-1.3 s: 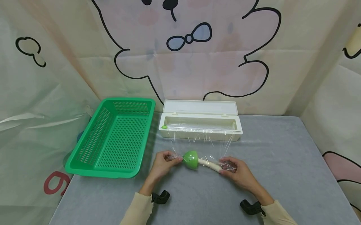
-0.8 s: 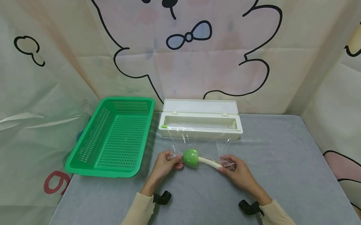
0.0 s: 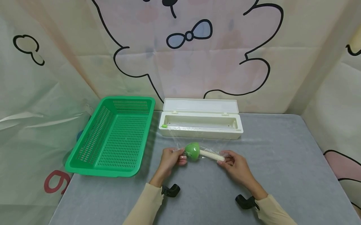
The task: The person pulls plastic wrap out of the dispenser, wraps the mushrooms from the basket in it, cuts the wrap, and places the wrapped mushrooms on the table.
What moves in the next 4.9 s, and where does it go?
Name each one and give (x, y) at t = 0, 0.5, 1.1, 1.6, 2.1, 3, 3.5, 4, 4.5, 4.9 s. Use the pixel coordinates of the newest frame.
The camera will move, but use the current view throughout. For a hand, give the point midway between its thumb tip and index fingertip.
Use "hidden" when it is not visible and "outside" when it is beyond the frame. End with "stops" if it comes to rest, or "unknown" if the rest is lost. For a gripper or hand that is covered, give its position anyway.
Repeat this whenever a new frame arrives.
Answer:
green-capped toy mushroom: (201, 153) (202, 148) (201, 146) (200, 145) (201, 145) (202, 146) (202, 146) (198, 146) stops
clear plastic wrap sheet: (202, 145) (202, 142) (201, 141) (201, 140) (203, 141) (201, 141) (201, 141) (200, 141) (184, 141) (184, 141)
left hand: (187, 152) (189, 147) (189, 144) (189, 142) (188, 142) (167, 123) stops
right hand: (222, 159) (225, 152) (223, 149) (224, 150) (223, 146) (224, 146) (224, 146) (223, 141) (182, 124) (173, 126)

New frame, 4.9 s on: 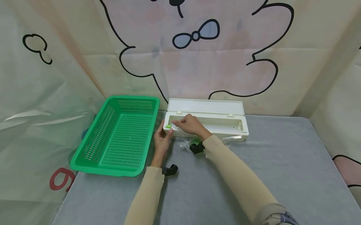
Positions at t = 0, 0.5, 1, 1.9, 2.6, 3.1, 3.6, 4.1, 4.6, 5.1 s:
green-capped toy mushroom: (199, 144) (199, 144) (199, 144) (199, 144) (199, 144) (199, 144) (199, 144) (199, 144) (199, 144) (211, 152)
clear plastic wrap sheet: (188, 144) (188, 144) (188, 144) (188, 144) (188, 144) (188, 144) (188, 144) (188, 144) (188, 144) (210, 149)
small green slide cutter: (169, 126) (169, 126) (171, 127) hidden (189, 128) (203, 130) (208, 129) (245, 132) stops
right hand: (178, 127) (175, 128) (178, 128) (182, 128) (192, 129) (206, 130) (214, 130) (248, 132) (248, 138) (227, 150)

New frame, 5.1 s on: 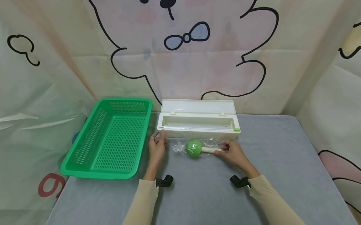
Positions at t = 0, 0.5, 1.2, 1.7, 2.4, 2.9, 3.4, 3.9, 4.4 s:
green-capped toy mushroom: (201, 149) (201, 149) (202, 151) (201, 148) (199, 145) (199, 147) (199, 148) (198, 145) (197, 140)
clear plastic wrap sheet: (200, 147) (201, 147) (205, 149) (205, 145) (201, 141) (201, 142) (201, 144) (199, 141) (198, 137)
left hand: (162, 132) (178, 143) (190, 141) (189, 141) (183, 138) (185, 138) (185, 139) (183, 136) (188, 133)
right hand: (220, 149) (219, 150) (220, 152) (217, 148) (222, 142) (217, 145) (219, 148) (217, 142) (214, 142)

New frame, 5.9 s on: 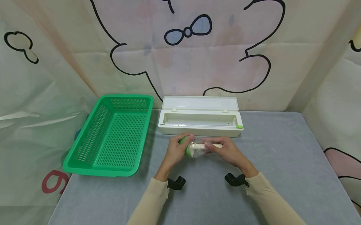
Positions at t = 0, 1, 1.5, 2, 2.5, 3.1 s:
left hand: (196, 136) (198, 139) (200, 139) (198, 140) (197, 142) (195, 146)

